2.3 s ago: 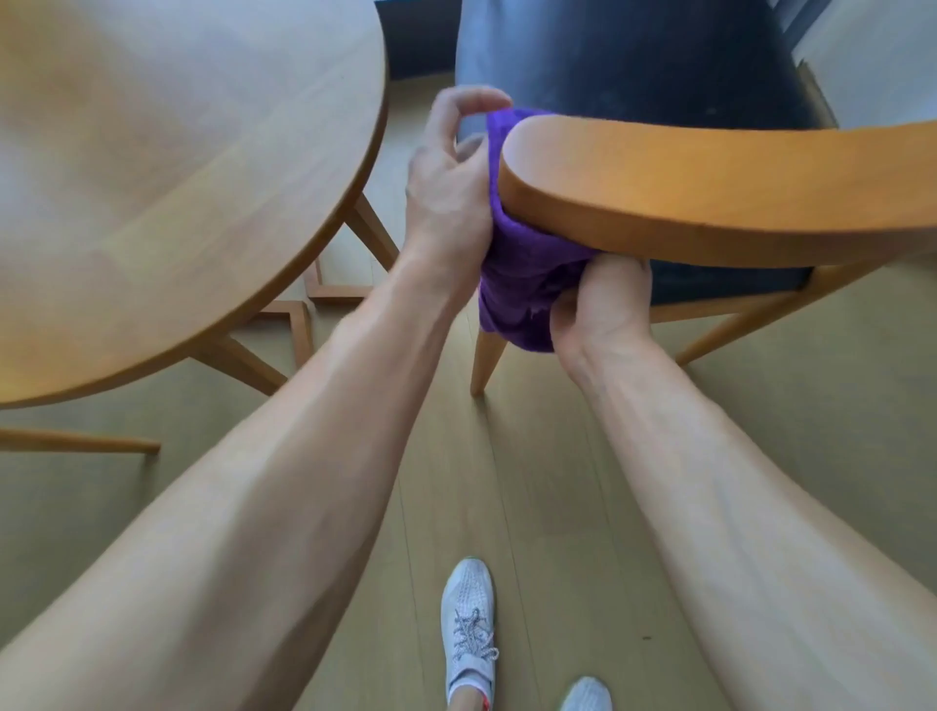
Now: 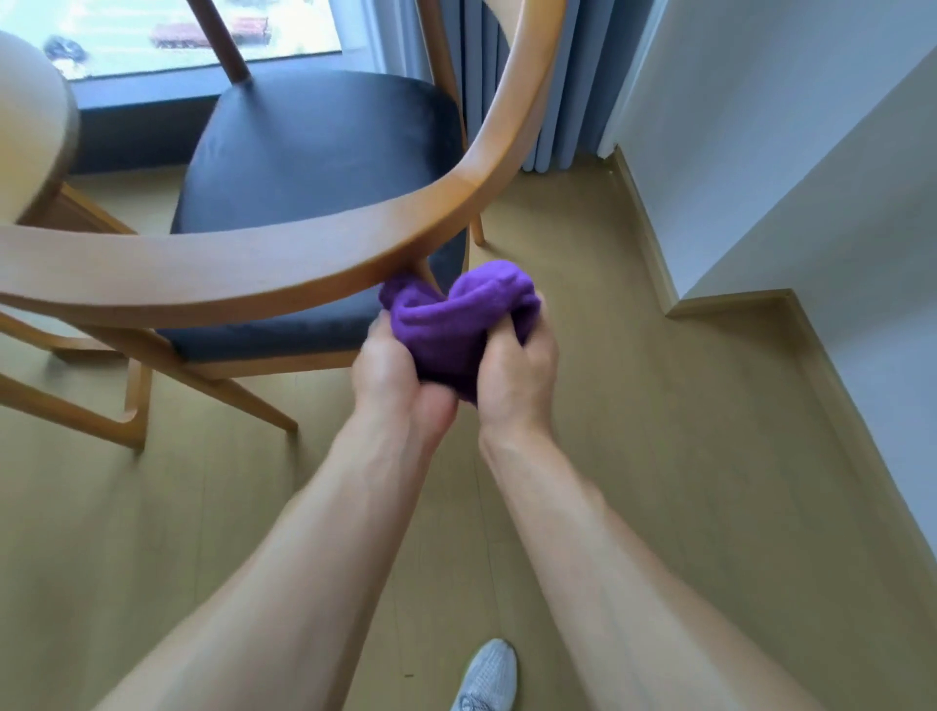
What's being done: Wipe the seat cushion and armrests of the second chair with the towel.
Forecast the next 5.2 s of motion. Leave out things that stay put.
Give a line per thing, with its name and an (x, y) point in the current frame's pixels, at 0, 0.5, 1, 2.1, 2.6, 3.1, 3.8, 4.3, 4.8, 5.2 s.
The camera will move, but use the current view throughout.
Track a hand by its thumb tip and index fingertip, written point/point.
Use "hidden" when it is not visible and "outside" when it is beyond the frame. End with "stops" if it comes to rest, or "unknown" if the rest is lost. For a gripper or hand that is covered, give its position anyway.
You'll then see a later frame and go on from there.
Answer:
purple towel: (457, 325) outside (396, 43) (443, 51) (216, 50) (220, 20) (226, 32) (195, 43) outside outside
right hand: (488, 293)/(478, 293) outside (432, 27)/(432, 3) (452, 41)/(468, 57) (247, 32)/(240, 14) outside/(224, 2) (225, 9)/outside (218, 21)/(218, 10) outside outside

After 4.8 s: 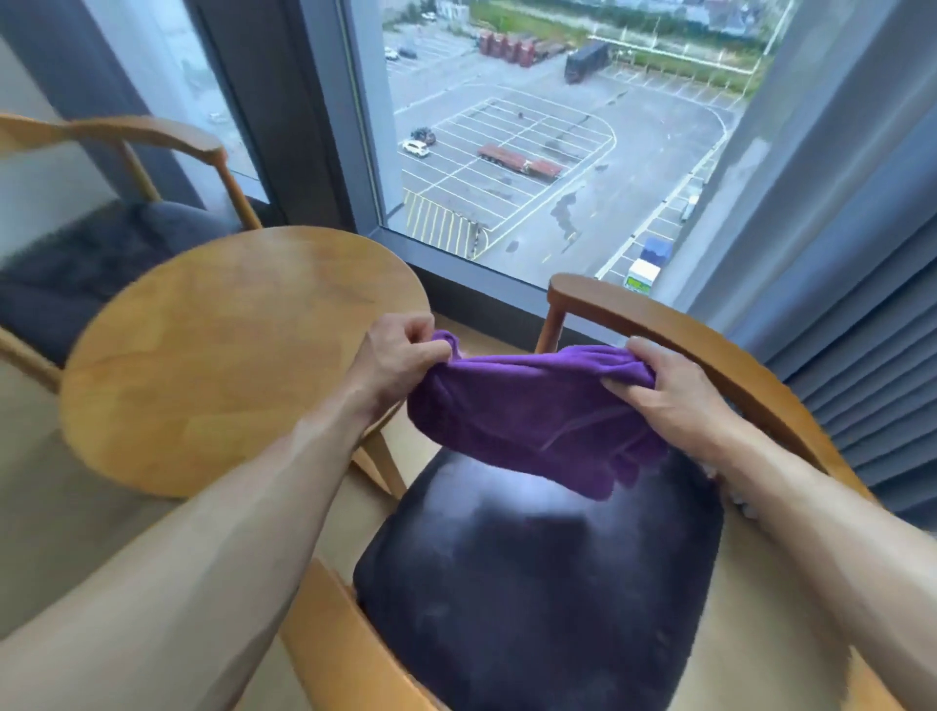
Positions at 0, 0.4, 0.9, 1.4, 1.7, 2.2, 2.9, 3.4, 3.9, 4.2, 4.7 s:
purple towel: (539, 413) (434, 453) (360, 675) (352, 674) (352, 625) (379, 685) outside (371, 671) outside outside outside
left hand: (450, 354)/(426, 359) (356, 478)/(343, 463) (276, 607)/(258, 609) (310, 661)/(247, 646) (266, 559)/(257, 555) (318, 656)/(250, 650) (329, 697)/(267, 687) (313, 640)/(258, 626) outside outside outside
right hand: (600, 374)/(624, 384) (507, 352)/(503, 350) (316, 576)/(315, 540) (331, 632)/(336, 599) (280, 540)/(291, 508) (331, 618)/(332, 557) (339, 651)/(356, 624) (326, 604)/(355, 586) outside outside outside

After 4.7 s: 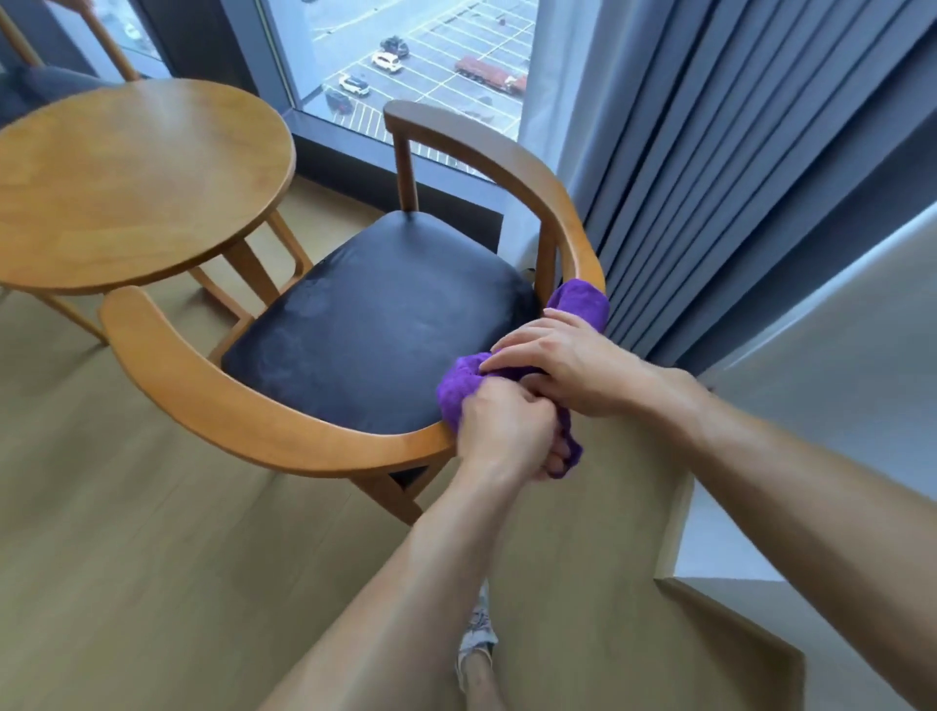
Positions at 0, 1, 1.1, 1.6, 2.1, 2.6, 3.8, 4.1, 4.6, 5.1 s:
purple towel: (505, 381) (598, 286) (589, 294) (574, 325) (573, 326) (563, 227) (422, 128) (413, 125) (461, 128) (430, 114)
left hand: (539, 397)/(555, 426) (602, 266)/(586, 249) (598, 259)/(578, 238) (569, 318)/(565, 333) (569, 319)/(585, 302) (568, 206)/(548, 208) (418, 115)/(382, 124) (390, 104)/(373, 105) (468, 127)/(431, 126) (431, 99)/(396, 104)
right hand: (516, 378)/(487, 369) (615, 263)/(628, 282) (605, 257)/(617, 268) (586, 321)/(599, 309) (580, 323)/(608, 303) (561, 196)/(554, 189) (424, 107)/(417, 113) (393, 101)/(397, 114) (469, 124)/(457, 117) (433, 104)/(426, 105)

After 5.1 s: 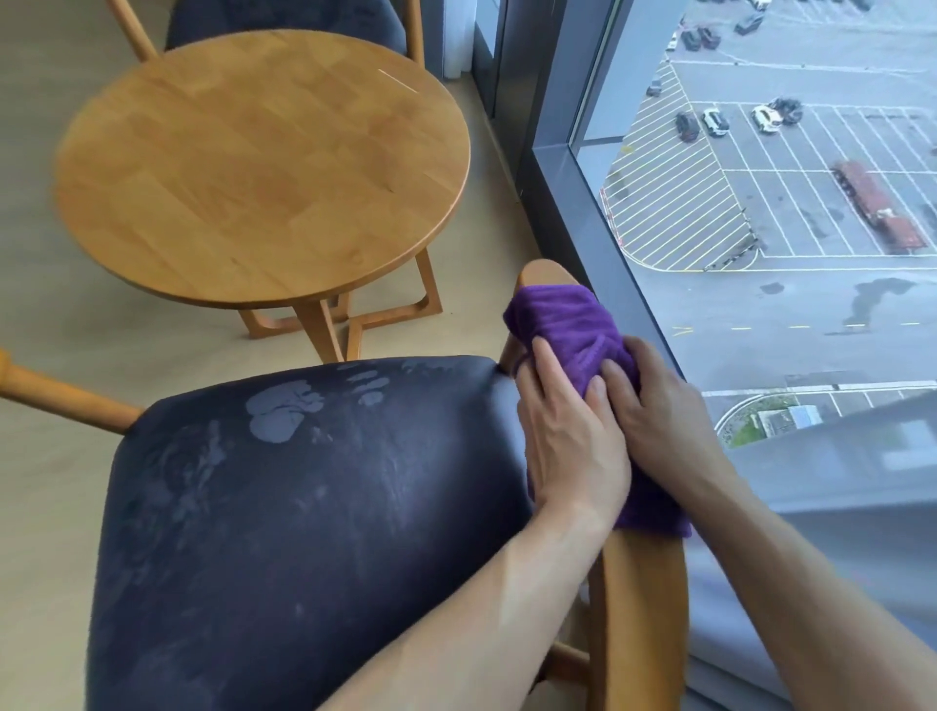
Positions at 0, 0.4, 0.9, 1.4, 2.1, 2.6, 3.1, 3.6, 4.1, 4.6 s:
purple towel: (586, 374) (567, 343) (606, 456) (585, 403) (632, 521) outside outside outside outside outside
left hand: (597, 365)/(544, 321) (579, 330)/(524, 296) (639, 466)/(613, 393) (645, 406)/(606, 347) (658, 508)/(592, 419) outside/(652, 610) outside outside outside outside
right hand: (606, 362)/(604, 345) (587, 323)/(584, 299) (660, 491)/(646, 480) (638, 410)/(599, 417) (668, 633)/(676, 566) outside outside outside outside outside

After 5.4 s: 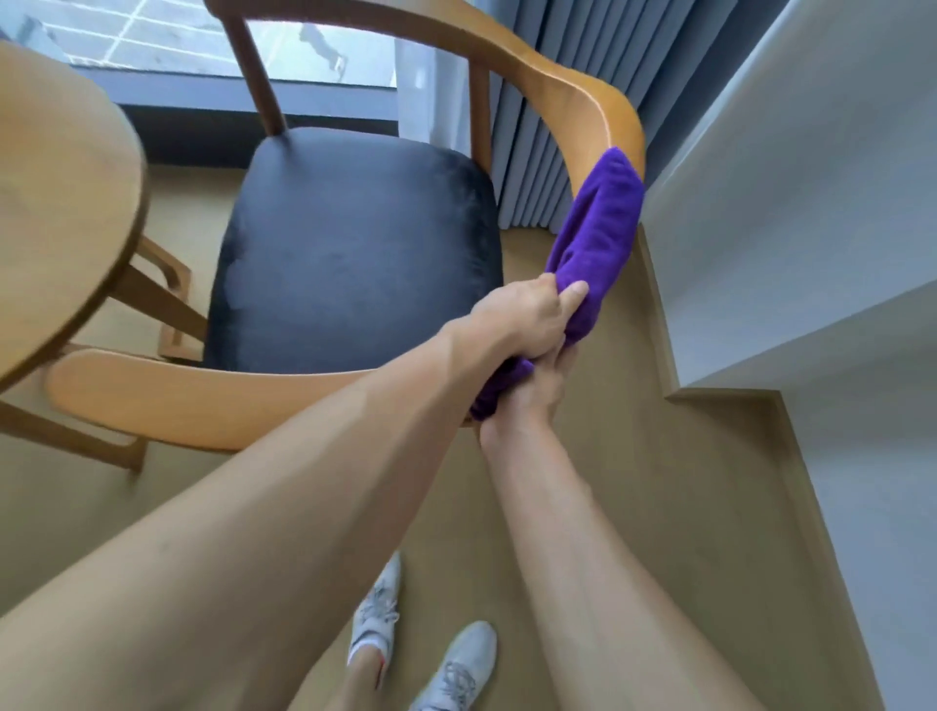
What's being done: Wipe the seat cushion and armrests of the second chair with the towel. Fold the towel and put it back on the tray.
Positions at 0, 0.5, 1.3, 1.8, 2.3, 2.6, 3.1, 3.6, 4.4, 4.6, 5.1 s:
purple towel: (583, 264) (480, 368) (285, 406) (385, 400) (37, 345) outside outside outside hidden outside hidden
left hand: (563, 299)/(553, 307) (453, 368)/(451, 357) (277, 379)/(275, 382) (374, 381)/(358, 366) (75, 240)/(18, 214) unknown
right hand: (545, 316)/(540, 311) (438, 381)/(479, 372) (288, 383)/(307, 349) (400, 373)/(411, 355) (105, 228)/(122, 238) outside unknown

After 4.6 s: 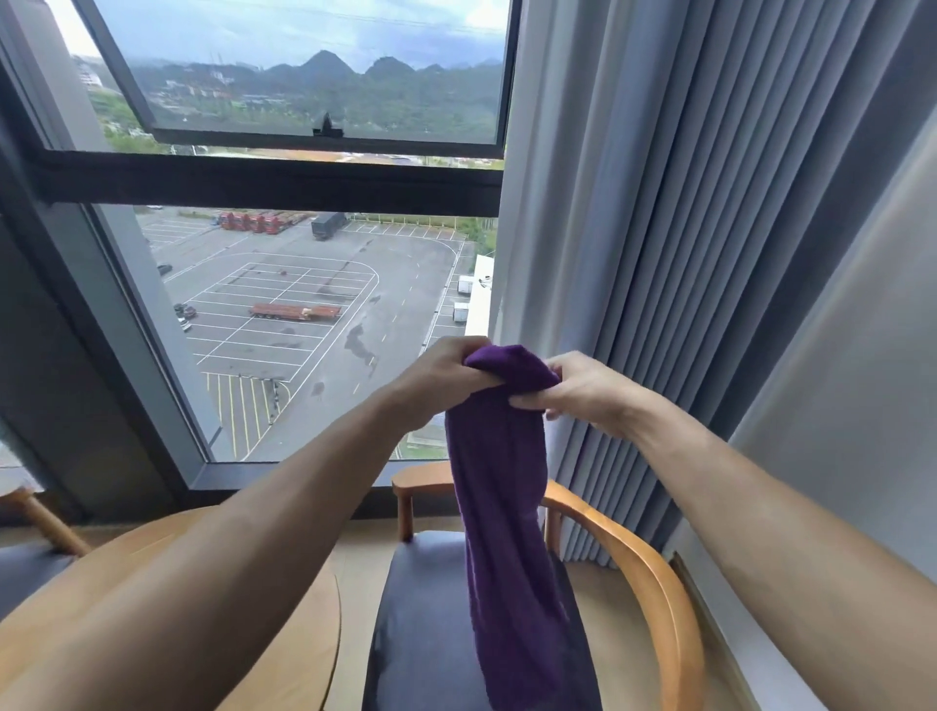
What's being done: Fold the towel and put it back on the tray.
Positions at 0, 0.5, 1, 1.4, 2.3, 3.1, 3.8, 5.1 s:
purple towel: (505, 513) (502, 458) (464, 444) (496, 435) (492, 467) (479, 614) (477, 620) (480, 520)
left hand: (505, 379)/(500, 377) (488, 364)/(482, 332) (417, 357)/(401, 329) (434, 335)/(409, 330) (436, 437)/(415, 438) (426, 576)/(416, 574) (428, 554)/(422, 530) (384, 508)/(386, 501)
right hand: (513, 410)/(512, 401) (558, 340)/(584, 324) (552, 320)/(563, 328) (574, 317)/(581, 322) (570, 440)/(587, 441) (531, 579)/(542, 580) (522, 565)/(516, 546) (573, 502)/(575, 496)

